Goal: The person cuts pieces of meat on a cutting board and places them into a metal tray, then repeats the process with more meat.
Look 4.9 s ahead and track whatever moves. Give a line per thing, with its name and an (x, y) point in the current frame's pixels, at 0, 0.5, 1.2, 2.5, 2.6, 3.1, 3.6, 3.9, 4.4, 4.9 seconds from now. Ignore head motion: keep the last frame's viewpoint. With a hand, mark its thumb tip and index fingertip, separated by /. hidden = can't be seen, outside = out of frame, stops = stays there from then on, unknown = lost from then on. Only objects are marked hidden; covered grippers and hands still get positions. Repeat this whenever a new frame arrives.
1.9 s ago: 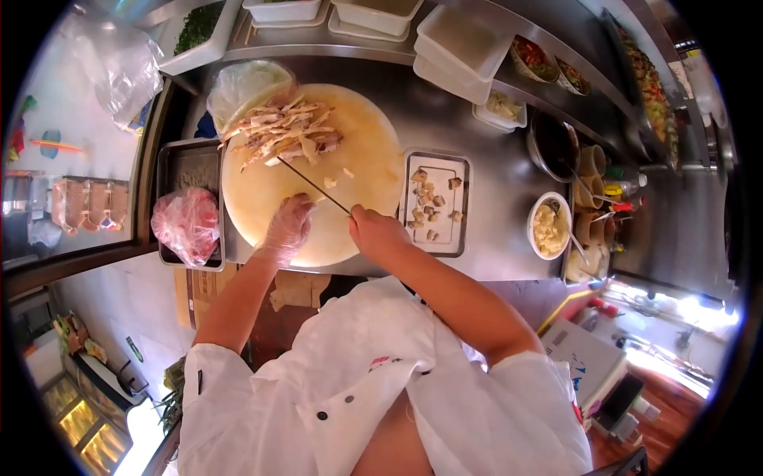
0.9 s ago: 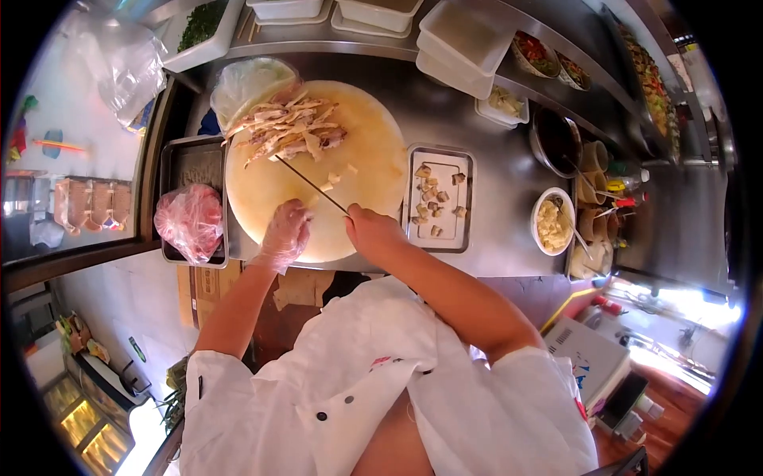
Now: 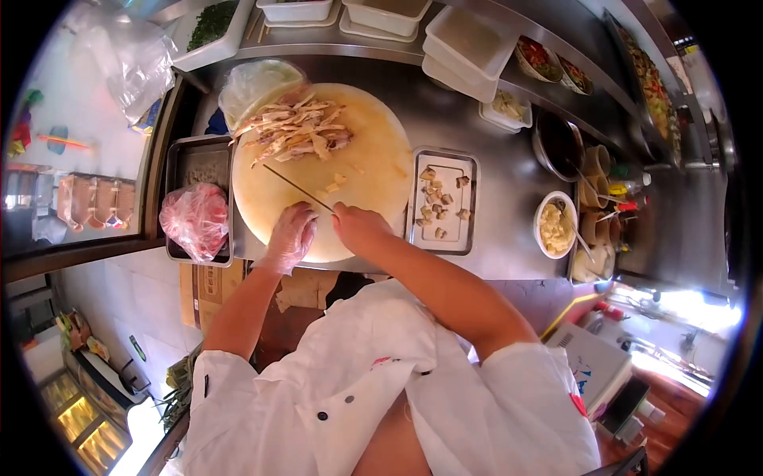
steel cleaver: (302, 190) (317, 222) (318, 206) (307, 203) (297, 195) (319, 205) (312, 222) (304, 217) (292, 202) (294, 203)
pale bony meat strip: (310, 212) (304, 218) (301, 233) (316, 214) (315, 214) (304, 228) (307, 224) (307, 222) (309, 228) hidden
left hand: (311, 224)/(314, 213) (307, 229)/(307, 217) (301, 247)/(297, 229) (313, 223)/(312, 214) (313, 222)/(312, 212) (303, 241)/(293, 228) (306, 232)/(306, 222) (307, 230)/(307, 221) (311, 233)/(309, 227) (302, 240)/(298, 229)
right hand: (333, 219)/(342, 215) (353, 252)/(362, 248) (349, 230)/(356, 228) (335, 236)/(345, 233) (327, 224)/(337, 221) (350, 234)/(360, 231) (345, 254)/(355, 250) (337, 248)/(346, 245) (319, 232)/(329, 228) (320, 227)/(330, 218)

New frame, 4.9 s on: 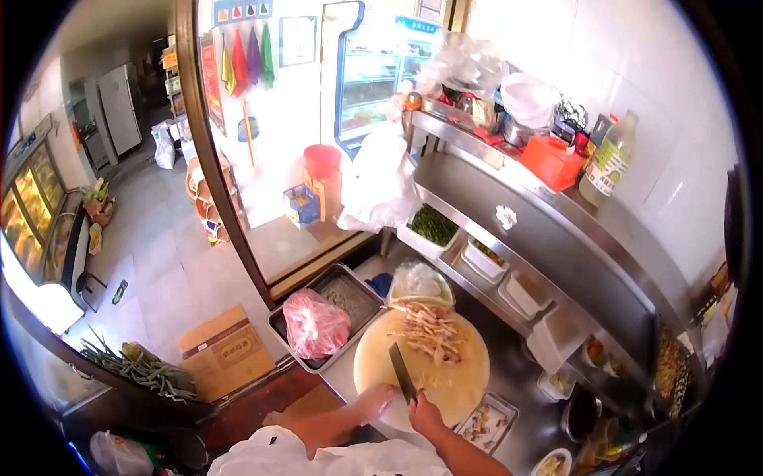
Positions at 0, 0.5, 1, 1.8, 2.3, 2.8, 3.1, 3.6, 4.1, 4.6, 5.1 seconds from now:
steel cleaver: (404, 376) (424, 393) (438, 398) (423, 394) (411, 393) (405, 369) (408, 388) (398, 381) (464, 391) (468, 417) (435, 410)
handful of chopped meat chunks: hidden hidden hidden (443, 380) (443, 380) (443, 380) (443, 380) (443, 380) (443, 380) (442, 383) (418, 390)
left hand: (393, 400)/(400, 392) (395, 398)/(401, 391) (384, 405)/(395, 395) (391, 397)/(398, 392) (397, 399)/(405, 395) (399, 403)/(408, 396) (394, 404)/(401, 398) (397, 404)/(403, 400) (408, 397)/(409, 374) (447, 395)/(457, 374) (450, 394)/(449, 384)
right hand: (410, 401)/(417, 400) (431, 417)/(435, 417) (442, 422)/(445, 425) (432, 422)/(436, 423) (421, 422)/(426, 423) (416, 399)/(419, 398) (417, 419)/(422, 419) (406, 412)/(410, 413) (462, 418)/(459, 423) (460, 438)/(457, 443) (424, 428)/(419, 435)

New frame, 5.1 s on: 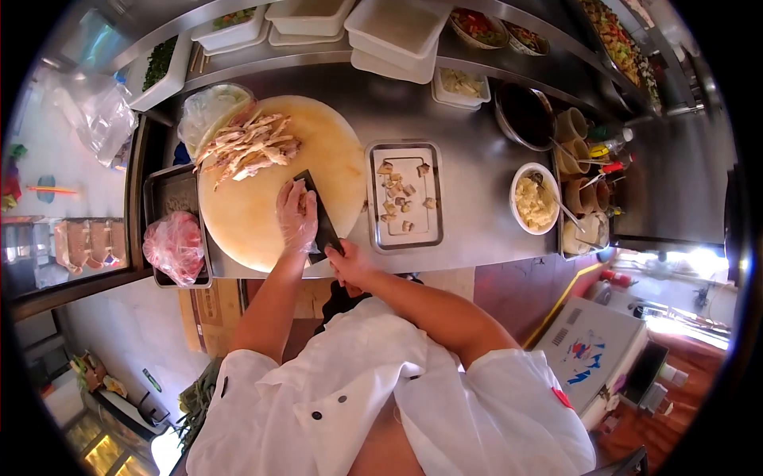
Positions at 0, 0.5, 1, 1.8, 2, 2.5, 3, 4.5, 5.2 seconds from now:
steel cleaver: (321, 219) (438, 212) (508, 211) (531, 207) (533, 204) (493, 198) (406, 200) (353, 212) (359, 218)
handful of chopped meat chunks: (304, 202) (399, 189) (407, 190) stops
left hand: (312, 194)/(303, 182) (420, 194)/(412, 179) (383, 238)/(378, 232) (398, 203)/(399, 197) (391, 218)/(380, 211) (376, 234)/(367, 232) (247, 175)/(237, 163) (262, 203)/(253, 190) (269, 184)/(267, 175)
right hand: (326, 248)/(331, 257) (449, 245)/(451, 249) (507, 240)/(507, 248) (528, 237)/(526, 243) (530, 233)/(527, 239) (498, 232)/(501, 242) (425, 233)/(433, 245) (378, 243)/(392, 249) (383, 250)/(396, 254)

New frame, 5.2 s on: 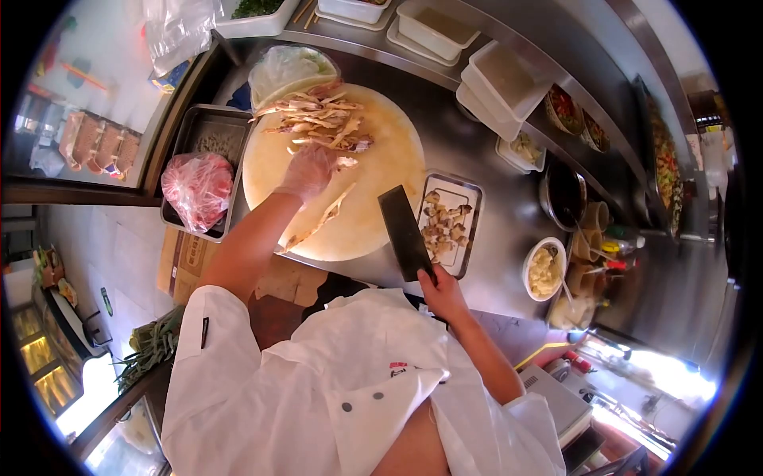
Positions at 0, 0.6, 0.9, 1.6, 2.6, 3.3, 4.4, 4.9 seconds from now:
steel cleaver: (407, 236) (421, 227) (418, 227) (375, 215) (360, 189) (346, 199) (332, 190) (342, 221)
long thin meat strip: (327, 217) (325, 215) (296, 174) (287, 175) (287, 175) (287, 175) (287, 175) (280, 186)
short meat piece: (341, 161) (357, 224) (320, 177) (353, 207) (349, 213) (346, 212) (340, 215) hidden
left hand: (328, 169)/(331, 159) (352, 234)/(349, 226) (314, 183)/(310, 179) (351, 212)/(356, 205) (346, 219)/(348, 208) (344, 218)/(349, 211) (339, 225)/(345, 217) (283, 200)/(277, 187)
right hand: (420, 273)/(427, 279) (430, 263)/(432, 271) (428, 265)/(430, 272) (399, 254)/(408, 256) (383, 228)/(389, 228) (368, 239)/(376, 238) (357, 229)/(363, 226) (366, 254)/(373, 254)

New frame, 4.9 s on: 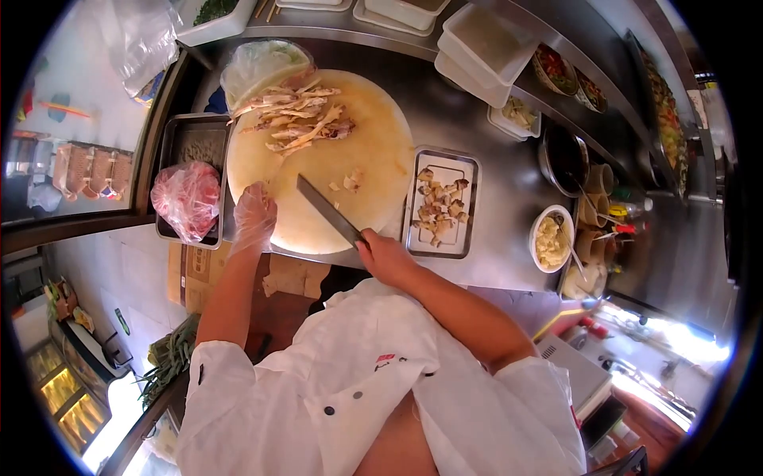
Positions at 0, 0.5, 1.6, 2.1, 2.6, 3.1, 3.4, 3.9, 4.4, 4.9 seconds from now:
steel cleaver: (330, 212) (427, 186) (349, 190) (330, 160) (338, 196) (354, 191) (338, 191) (323, 179) (328, 172) (349, 189)
long thin meat strip: (265, 184) (278, 187) (326, 194) (331, 195) (324, 193) (323, 200) (319, 201) (316, 201) (308, 218) (294, 214)
left hand: (270, 198)/(263, 186) (273, 205)/(272, 198) (328, 204)/(339, 192) (332, 203)/(340, 193) (325, 202)/(331, 194) (325, 205)/(323, 195) (317, 210)/(314, 200) (318, 208)/(317, 201) (307, 222)/(303, 215) (302, 207)/(298, 202)
right hand: (359, 244)/(367, 242) (423, 220)/(426, 223) (370, 235)/(379, 231) (350, 204)/(358, 200) (361, 241)/(371, 235) (372, 236)/(381, 228) (360, 237)/(368, 227) (346, 224)/(353, 214) (352, 212)/(357, 201) (369, 225)/(374, 217)

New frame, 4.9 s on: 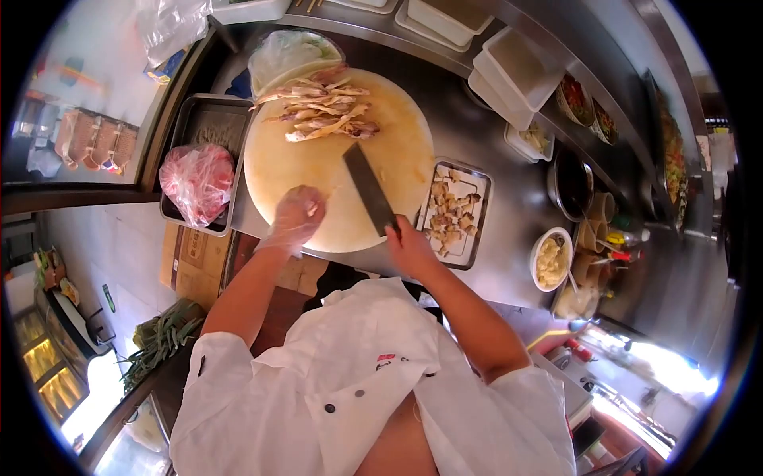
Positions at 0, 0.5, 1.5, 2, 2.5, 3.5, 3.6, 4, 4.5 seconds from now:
steel cleaver: (371, 192) (362, 186) (352, 178) (355, 175) (346, 189) (336, 198) (331, 191) (329, 188) (310, 193)
long thin meat strip: (314, 209) (344, 192) (345, 188) (337, 195) (338, 195) (328, 201) (328, 201) (322, 208) (318, 212)
left hand: (321, 203)/(317, 198) (342, 195)/(347, 187) (342, 190)/(345, 183) (330, 205)/(334, 197) (333, 203)/(342, 194) (324, 212)/(330, 203) (325, 211)/(332, 203) (321, 221)/(325, 209) (319, 224)/(326, 214)
right hand: (387, 229)/(392, 222) (381, 234)/(387, 222) (370, 225)/(376, 219) (376, 220)/(382, 211) (366, 236)/(373, 231) (362, 243)/(367, 234) (356, 235)/(361, 229) (358, 233)/(362, 221) (341, 234)/(345, 223)

